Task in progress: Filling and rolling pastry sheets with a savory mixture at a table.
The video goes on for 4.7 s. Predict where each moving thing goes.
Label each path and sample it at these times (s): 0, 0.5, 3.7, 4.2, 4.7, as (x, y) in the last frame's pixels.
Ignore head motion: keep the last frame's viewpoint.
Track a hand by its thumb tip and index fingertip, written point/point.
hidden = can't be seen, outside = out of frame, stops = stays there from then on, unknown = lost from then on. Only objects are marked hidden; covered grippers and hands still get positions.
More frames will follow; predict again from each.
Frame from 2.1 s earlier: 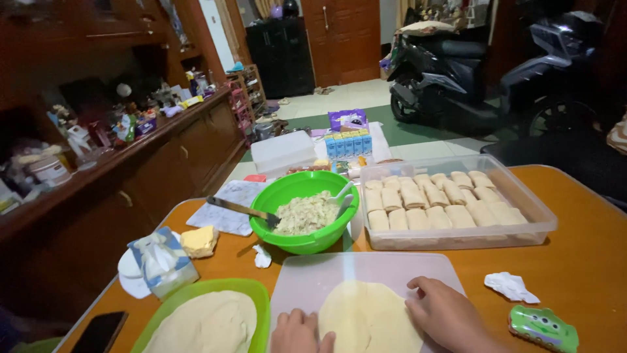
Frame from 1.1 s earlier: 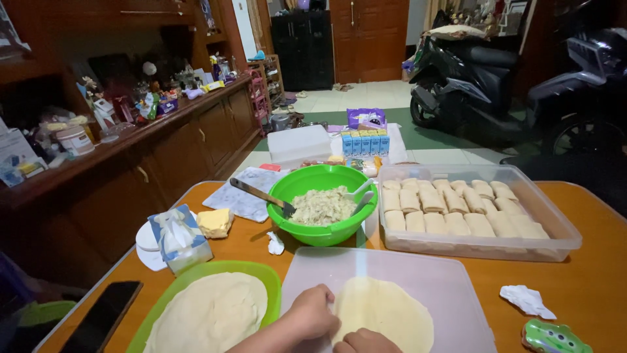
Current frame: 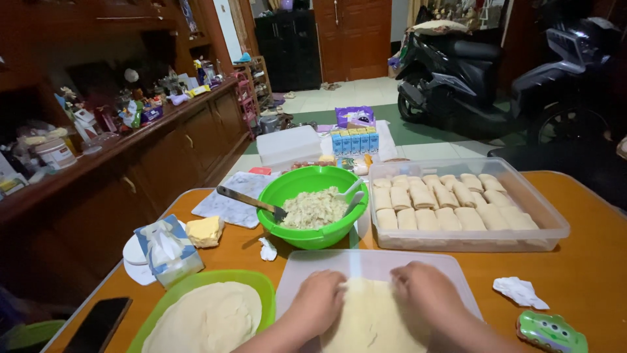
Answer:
round pastry sheet: (372, 318) (377, 322) (372, 297) stops
left hand: (340, 295)/(342, 285) (367, 292)/(370, 283) unknown
right hand: (394, 291)/(390, 284) (388, 293)/(392, 288) (438, 327)/(421, 311) (381, 248)/(384, 244) (332, 215)/(338, 216)

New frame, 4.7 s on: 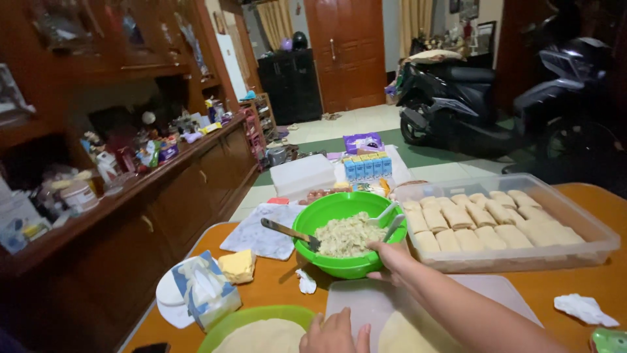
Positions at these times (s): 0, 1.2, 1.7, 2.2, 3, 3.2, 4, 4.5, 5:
green bowl of filling: (349, 235) hidden outside outside outside outside outside outside outside
wooden-handled black spatula: (290, 232) (290, 232) (290, 232) (478, 320) (510, 328) outside outside outside outside
metal spoon: (392, 228) (392, 228) (392, 228) (392, 228) outside outside hidden hidden outside

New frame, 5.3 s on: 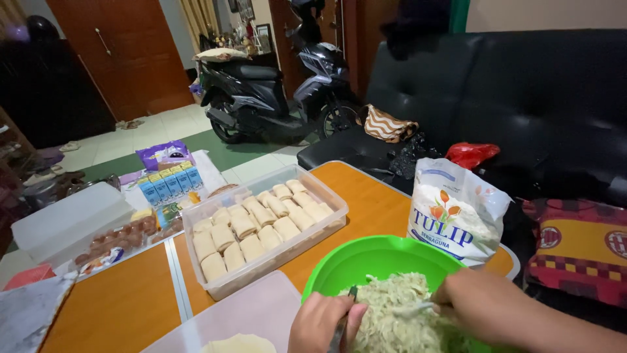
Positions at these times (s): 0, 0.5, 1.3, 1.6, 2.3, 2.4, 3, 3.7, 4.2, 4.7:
metal spoon: (415, 309) (406, 313) (391, 321) hidden hidden hidden hidden (408, 295) (450, 324) (392, 320)
left hand: (363, 306)/(350, 305) (365, 307)/(353, 285) (367, 307)/(357, 301) (366, 312)/(355, 308) (362, 307)/(354, 303) (361, 308)/(354, 304) (362, 311)/(349, 299) (362, 310)/(349, 302) (363, 314)/(352, 307) (363, 310)/(351, 297)
right hand: (435, 308)/(436, 305) outside/(396, 350) (432, 313)/(421, 313) (485, 312)/(491, 311) (414, 332)/(410, 324) (423, 322)/(419, 318) outside/(423, 349) (432, 299)/(435, 293) (476, 314)/(470, 309) (409, 322)/(409, 312)

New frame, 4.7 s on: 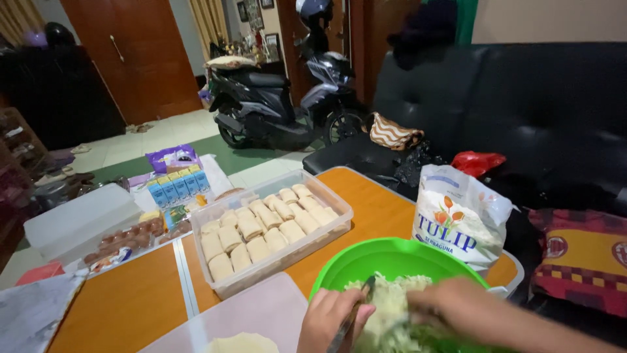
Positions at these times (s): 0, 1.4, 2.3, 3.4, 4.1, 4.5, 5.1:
wooden-handled black spatula: (352, 314) (353, 307) (335, 303) (336, 246) (324, 258) stops
white plastic spoon: (497, 291) (497, 291) (497, 291) (497, 291) (497, 291) (452, 308) (491, 309)
metal spoon: (400, 322) (384, 302) hidden (415, 282) (402, 267) (407, 263) (407, 263)
left hand: (372, 310)/(360, 296) (369, 310)/(358, 303) (356, 292)/(349, 291) (345, 241)/(336, 252) (324, 317)/(303, 278) (290, 340)/(285, 330) (331, 341)/(330, 334)
right hand: (417, 323)/(417, 314) (428, 318)/(414, 304) (430, 326)/(420, 314) (442, 275)/(435, 276) (410, 257)/(408, 255) (477, 292)/(476, 288) (546, 324)/(520, 300)

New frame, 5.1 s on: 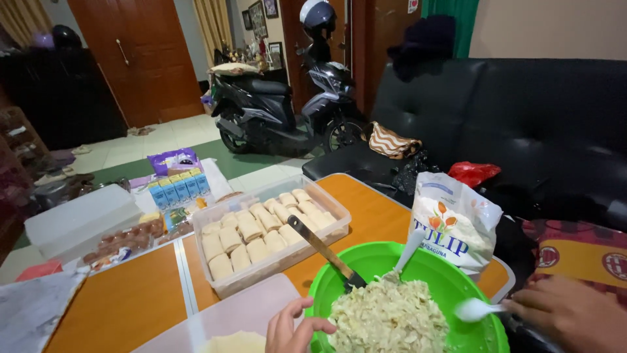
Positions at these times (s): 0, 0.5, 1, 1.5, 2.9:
wooden-handled black spatula: (326, 253) (326, 253) (326, 253) (326, 253) (371, 239)
white plastic spoon: (482, 310) (404, 280) (354, 301) (283, 331) (341, 295)
left hand: (326, 338)/(325, 332) (312, 349)/(319, 349) unknown
right hand: (535, 326)/(510, 302) (455, 280)/(442, 269) unknown

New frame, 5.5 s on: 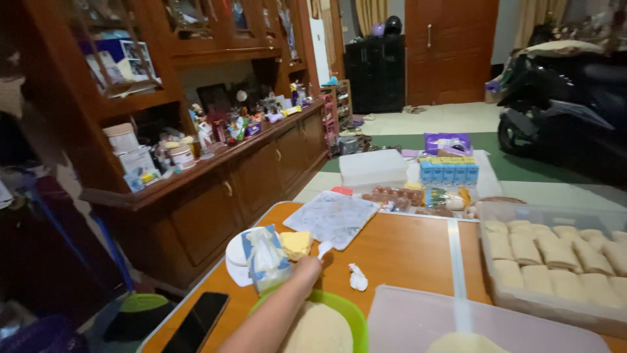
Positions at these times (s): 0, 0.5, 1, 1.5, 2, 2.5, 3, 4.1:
white plastic spoon: (323, 250) (324, 249) (343, 248) hidden hidden hidden hidden hidden
left hand: (322, 262)/(324, 267) (316, 261)/(313, 265) (433, 268)/(439, 250) outside outside outside outside outside

